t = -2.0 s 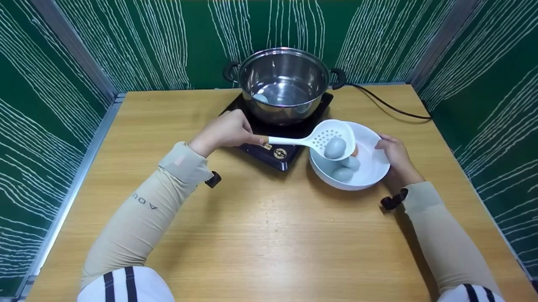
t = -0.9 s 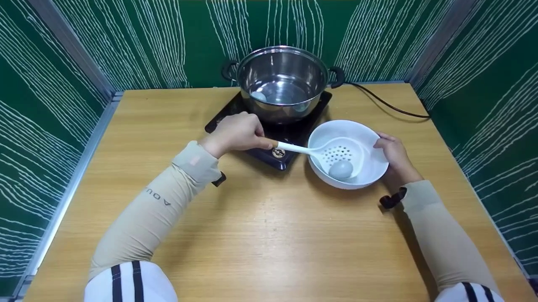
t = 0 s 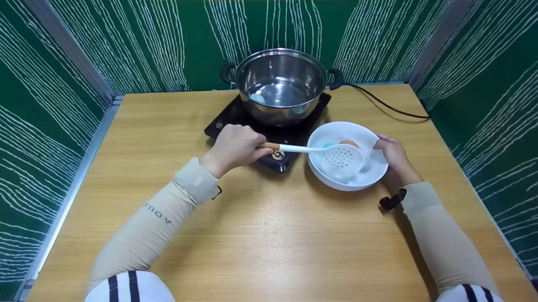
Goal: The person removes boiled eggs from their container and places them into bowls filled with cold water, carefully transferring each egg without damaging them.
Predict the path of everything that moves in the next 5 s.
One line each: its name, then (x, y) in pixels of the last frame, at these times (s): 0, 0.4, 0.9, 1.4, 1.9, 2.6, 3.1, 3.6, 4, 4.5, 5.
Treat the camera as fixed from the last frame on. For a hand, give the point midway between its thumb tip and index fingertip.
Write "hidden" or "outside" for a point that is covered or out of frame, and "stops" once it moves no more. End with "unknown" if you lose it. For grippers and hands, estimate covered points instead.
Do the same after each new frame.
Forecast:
white slotted spoon with wooden handle: (318, 151) (313, 135) (307, 108) (292, 87) (277, 77) (257, 70) (244, 71) (244, 73) (244, 81) (250, 90) (260, 97)
left hand: (277, 148) (269, 143) (263, 127) (251, 110) (239, 98) (226, 82) (217, 78) (223, 71) (227, 68) (229, 69) (236, 79)

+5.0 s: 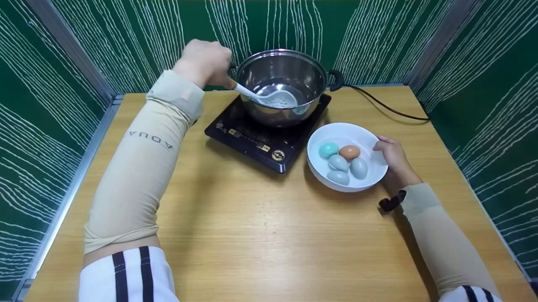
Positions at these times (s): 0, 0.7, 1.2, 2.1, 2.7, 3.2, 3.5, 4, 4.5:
white slotted spoon with wooden handle: (260, 98) (272, 101) (274, 99) (276, 91) (274, 85) (268, 84) (264, 87) (263, 91) (262, 95)
pale blue-gray egg: hidden hidden (307, 95) (307, 81) (289, 72) (285, 70) (276, 77) (278, 83) (278, 85)
left hand: (236, 79) (248, 94) (248, 97) (249, 97) (250, 97) (242, 97) (238, 98) (235, 102) (232, 107)

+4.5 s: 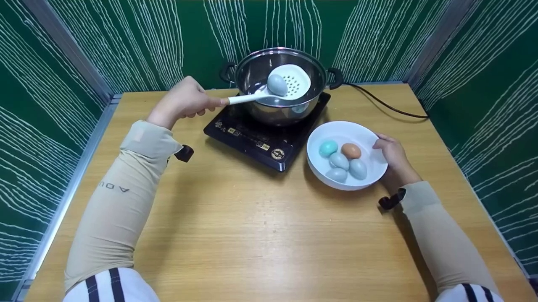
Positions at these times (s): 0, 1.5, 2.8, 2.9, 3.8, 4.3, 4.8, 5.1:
white slotted spoon with wooden handle: (261, 95) (296, 121) (318, 160) (318, 160) (318, 160) (320, 146) (317, 121) (312, 114)
pale blue-gray egg: (277, 85) (312, 114) (334, 160) (334, 160) (326, 168) (322, 159) stops
left hand: (232, 107) (255, 130) (280, 160) (280, 160) (283, 164) (280, 157) (273, 146) (272, 142)

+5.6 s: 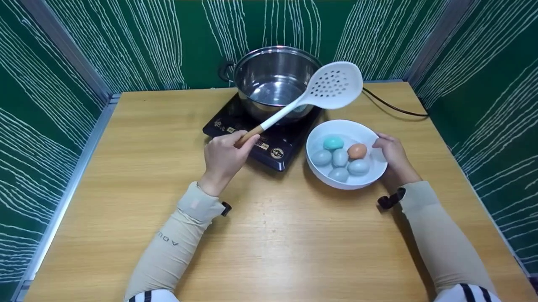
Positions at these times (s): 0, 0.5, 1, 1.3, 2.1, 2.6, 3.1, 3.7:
white slotted spoon with wooden handle: (301, 100) (269, 81) (228, 69) (206, 67) (180, 87) (180, 110) (181, 121) (182, 122)
left hand: (264, 136) (245, 127) (223, 124) (210, 123) (193, 133) (190, 144) (191, 150) (192, 154)

